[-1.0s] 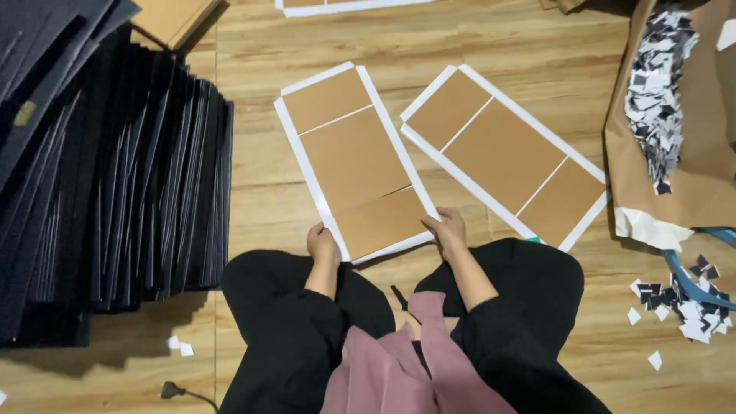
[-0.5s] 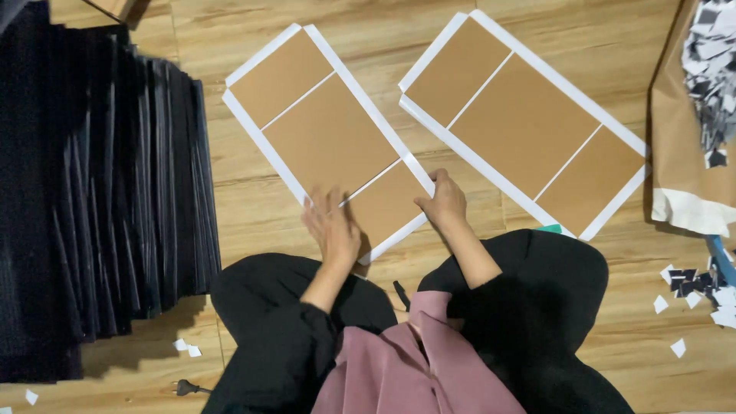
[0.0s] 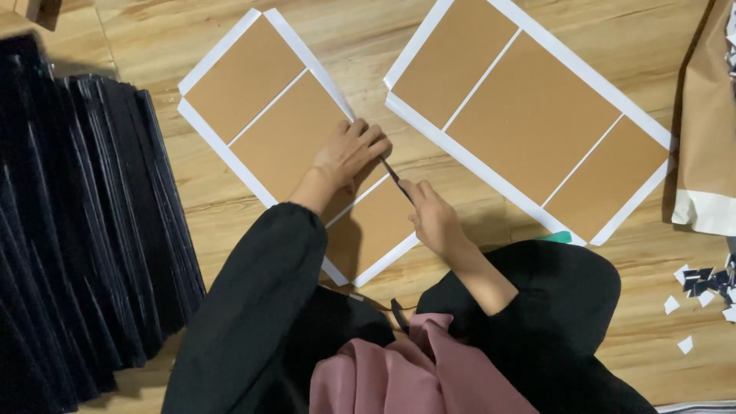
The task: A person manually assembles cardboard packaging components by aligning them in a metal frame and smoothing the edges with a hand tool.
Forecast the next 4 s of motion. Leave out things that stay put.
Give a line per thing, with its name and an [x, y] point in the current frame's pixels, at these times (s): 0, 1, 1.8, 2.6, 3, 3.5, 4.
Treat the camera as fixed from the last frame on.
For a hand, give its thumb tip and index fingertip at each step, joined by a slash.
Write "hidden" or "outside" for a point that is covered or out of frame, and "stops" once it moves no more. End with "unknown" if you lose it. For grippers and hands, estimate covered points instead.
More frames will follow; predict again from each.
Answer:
brown cardboard panel with white border: [301, 147] [283, 163] [275, 170] stops
small green smoothing tool: [558, 238] hidden [454, 201] [400, 236] [358, 189] [355, 165] [351, 192]
left hand: [346, 195]/[385, 145] [361, 199]/[359, 164] [350, 191]/[354, 166] [363, 209]/[350, 161] [364, 212]/[336, 149] [362, 207]/[339, 148] [319, 169]/[301, 103]
right hand: [411, 217]/[401, 183] [512, 238]/[510, 226] [453, 215]/[451, 194] [416, 240]/[403, 233] [365, 194]/[361, 187] [364, 177]/[361, 164] [360, 196]/[356, 190]

